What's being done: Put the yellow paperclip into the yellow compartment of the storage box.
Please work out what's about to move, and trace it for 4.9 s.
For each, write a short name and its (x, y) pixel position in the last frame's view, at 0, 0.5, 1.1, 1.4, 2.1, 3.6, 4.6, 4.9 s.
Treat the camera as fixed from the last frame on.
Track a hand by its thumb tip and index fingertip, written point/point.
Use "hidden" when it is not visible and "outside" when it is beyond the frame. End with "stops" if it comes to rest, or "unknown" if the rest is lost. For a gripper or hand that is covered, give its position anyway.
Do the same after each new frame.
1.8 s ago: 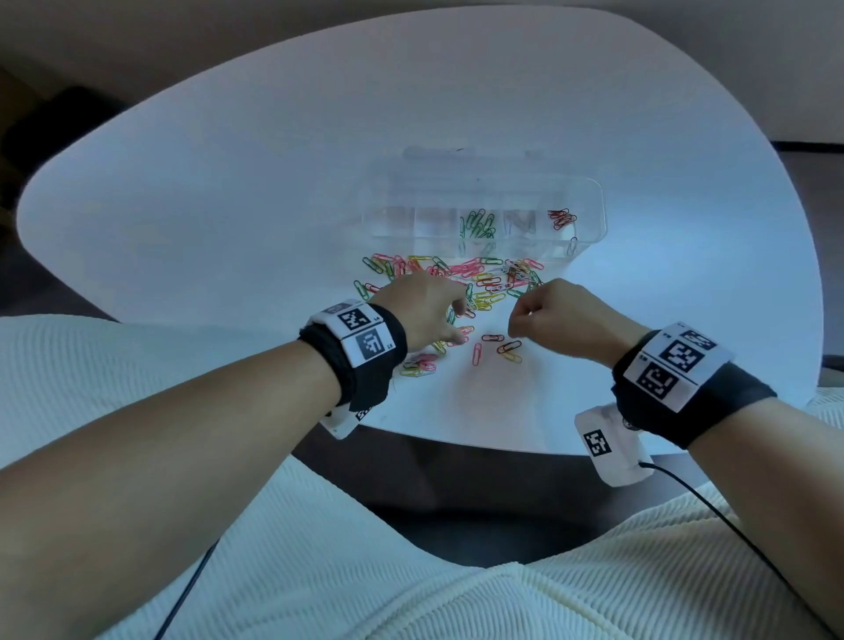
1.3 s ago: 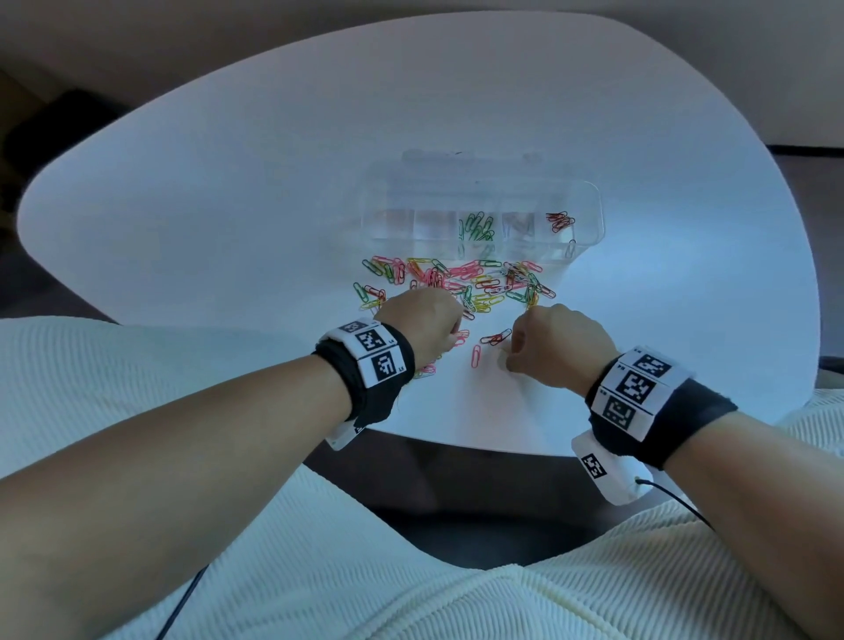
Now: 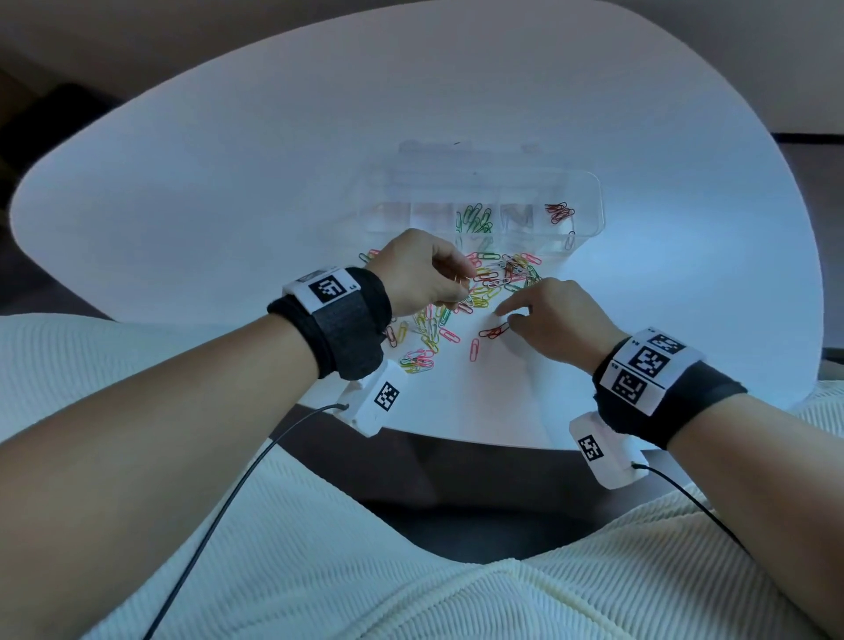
yellow paperclip: (479, 302) (491, 314) (496, 320) (508, 319) (544, 249) hidden hidden hidden
left hand: (463, 296)/(471, 278) (454, 270)/(472, 288) (472, 299)/(469, 300) (480, 294)/(479, 293) (449, 244)/(432, 227) (422, 132)/(433, 165) (450, 330)/(462, 330) (406, 268)/(417, 280)
right hand: (514, 312)/(495, 306) (517, 315)/(490, 305) (498, 315)/(500, 309) (504, 318)/(515, 321) (546, 254)/(567, 258) (504, 150)/(481, 168) (486, 336)/(476, 324) (514, 322)/(508, 340)

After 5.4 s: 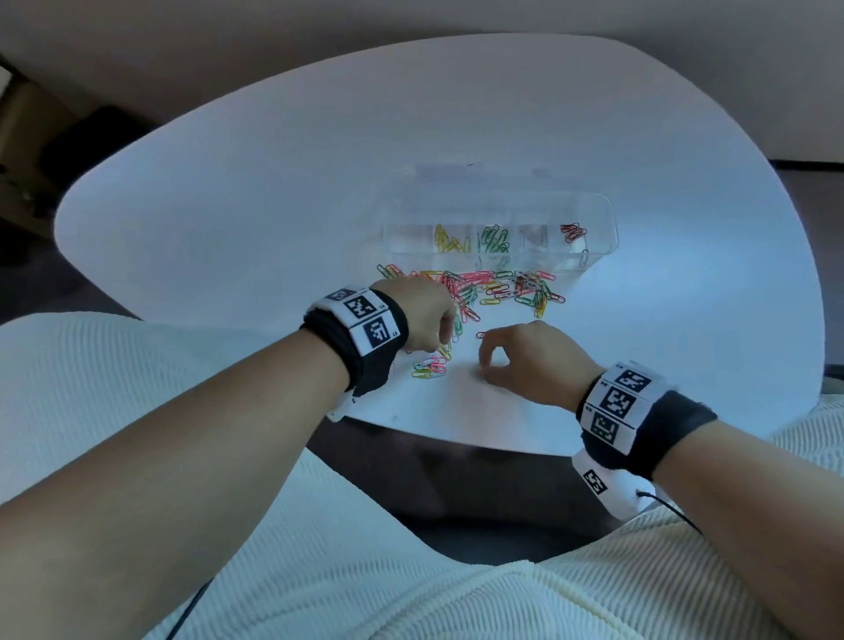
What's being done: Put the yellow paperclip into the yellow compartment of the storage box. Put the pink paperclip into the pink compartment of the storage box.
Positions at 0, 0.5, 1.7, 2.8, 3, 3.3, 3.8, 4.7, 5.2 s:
left hand: (435, 338)/(444, 340) (446, 363)/(441, 362) (425, 197)/(441, 195) (388, 171)/(401, 201) (401, 165)/(409, 189) (443, 175)/(445, 178) (485, 331)/(496, 316) (437, 298)/(443, 311) (434, 296)/(434, 307)
right hand: (477, 367)/(490, 371) (498, 353)/(497, 354) (506, 277)/(511, 285) (445, 155)/(446, 187) (494, 186)/(483, 209) (522, 231)/(499, 241) (513, 342)/(502, 340) (529, 336)/(521, 344) (486, 343)/(466, 309)

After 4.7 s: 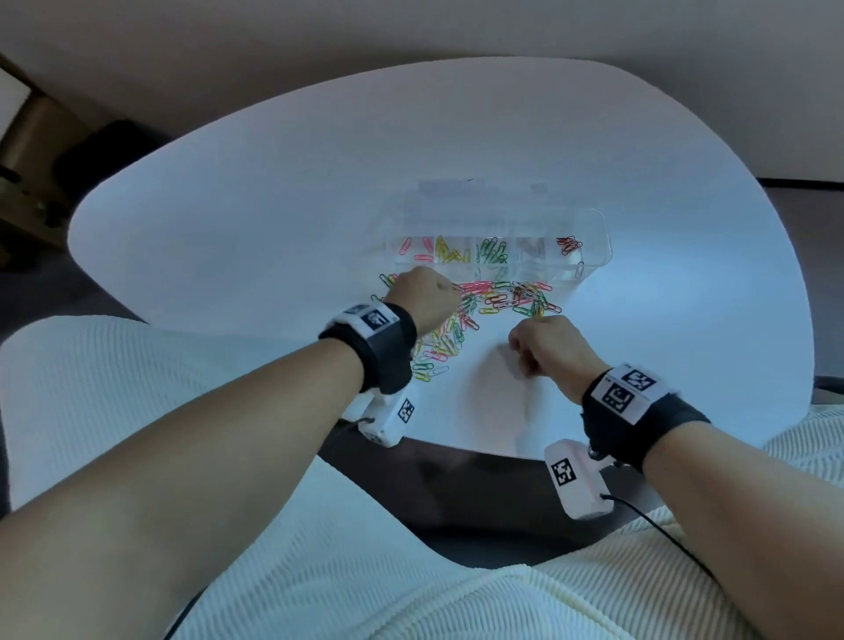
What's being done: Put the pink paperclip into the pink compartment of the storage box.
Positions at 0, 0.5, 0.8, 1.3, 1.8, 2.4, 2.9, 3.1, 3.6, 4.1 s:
left hand: (438, 307)/(443, 319) (435, 304)/(434, 315) (407, 294)/(422, 298) (451, 296)/(460, 287) (452, 305)/(451, 306) (453, 288)/(454, 293) (456, 267)/(450, 272) (500, 245)/(473, 261) (546, 250)/(556, 249) (596, 189)/(587, 208)
right hand: (526, 344)/(519, 352) (484, 350)/(465, 318) (508, 343)/(492, 339) (498, 346)/(503, 349) (498, 348)/(505, 349) (496, 346)/(502, 348) (538, 305)/(545, 309) (594, 262)/(625, 264) (637, 228)/(637, 224) (626, 191)/(614, 199)

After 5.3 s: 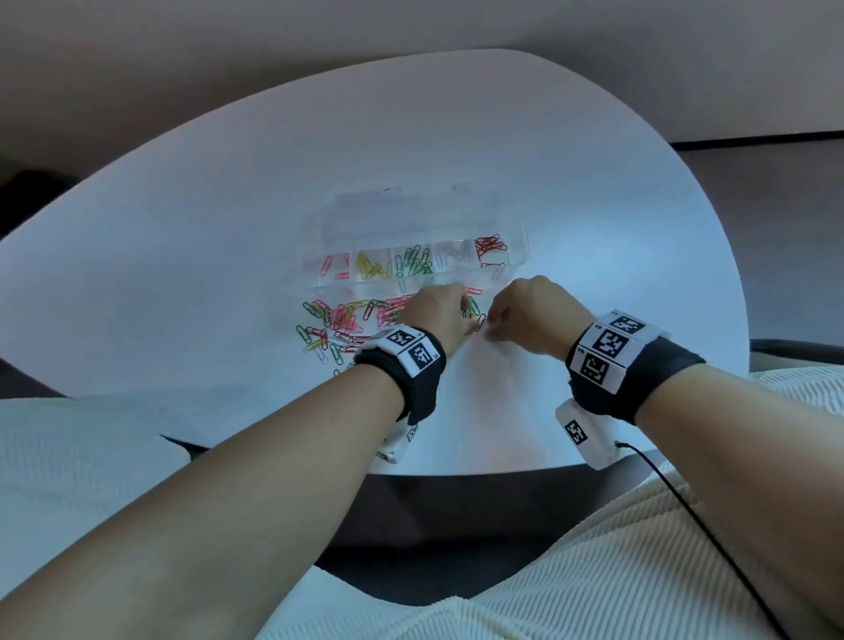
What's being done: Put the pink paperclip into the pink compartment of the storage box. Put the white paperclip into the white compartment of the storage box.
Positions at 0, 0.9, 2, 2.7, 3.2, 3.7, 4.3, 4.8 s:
left hand: (481, 321)/(465, 309) (446, 333)/(447, 325) (424, 316)/(436, 305) (429, 339)/(421, 346) (427, 326)/(421, 320) (425, 311)/(416, 328) (449, 260)/(456, 239) (479, 229)/(490, 231)
right hand: (488, 333)/(493, 329) (492, 333)/(499, 330) (465, 318)/(443, 303) (453, 329)/(464, 318) (474, 322)/(476, 325) (469, 263)/(498, 266) (501, 229)/(520, 221) (502, 176)/(516, 189)

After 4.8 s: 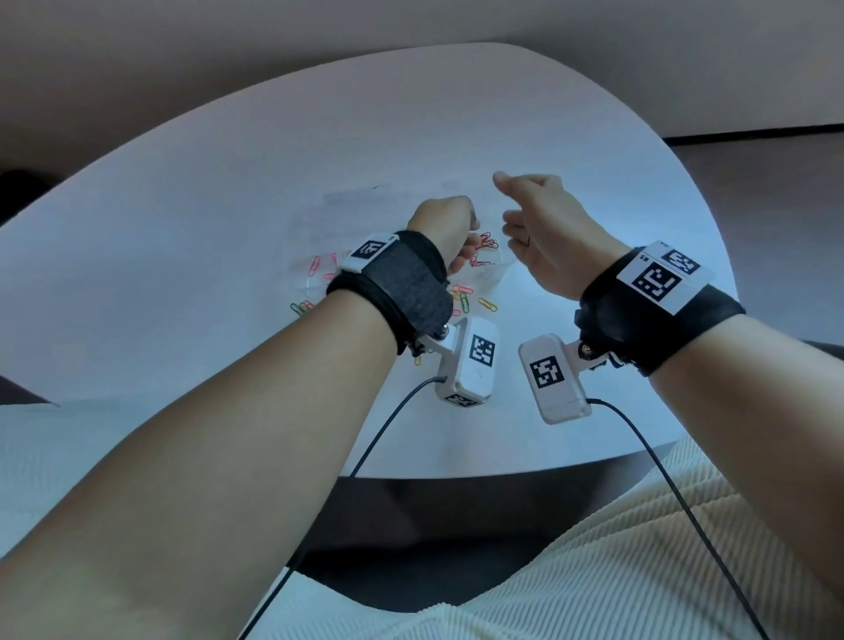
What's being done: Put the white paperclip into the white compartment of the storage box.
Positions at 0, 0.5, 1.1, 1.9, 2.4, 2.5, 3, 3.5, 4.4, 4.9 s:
yellow paperclip: (488, 305) (488, 305) (488, 305) (488, 305) (488, 305) (488, 305) (488, 305) (488, 305) (442, 321) hidden
left hand: (468, 227)/(479, 230) (440, 237)/(453, 213) (416, 349)/(421, 336) (412, 357)/(411, 340) (410, 345)/(413, 342) (408, 330)/(414, 342) (420, 303)/(443, 309) (484, 382)/(493, 380) (451, 313)/(457, 294) (439, 301)/(447, 289)
right hand: (490, 173)/(506, 186) (496, 208)/(489, 211) (486, 304)/(471, 306) (496, 314)/(498, 307) (492, 323)/(493, 309) (491, 323)/(492, 311) (489, 315)/(482, 312) (497, 297)/(483, 299) (468, 342)/(484, 331) (477, 326)/(493, 338)

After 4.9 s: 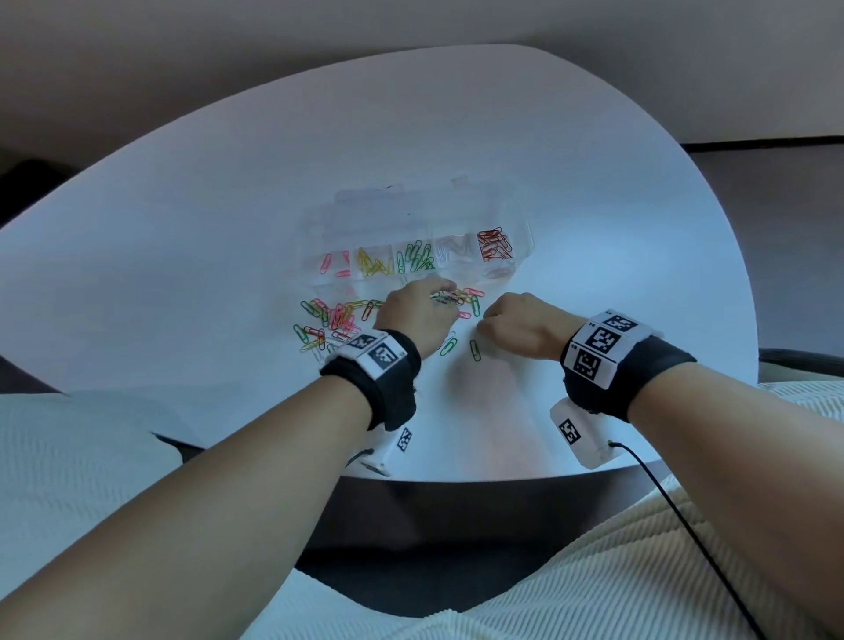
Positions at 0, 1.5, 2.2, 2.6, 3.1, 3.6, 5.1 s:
left hand: (450, 303)/(459, 291) (452, 313)/(442, 327) (333, 212)/(328, 236) (360, 200)/(383, 224) (363, 350)/(367, 352) (342, 358)/(349, 359) (359, 340)/(379, 331)
right hand: (489, 329)/(504, 341) (489, 309)/(487, 317) (371, 237)/(370, 216) (421, 222)/(418, 203) (432, 360)/(428, 360) (363, 414)/(372, 428) (423, 356)/(417, 344)

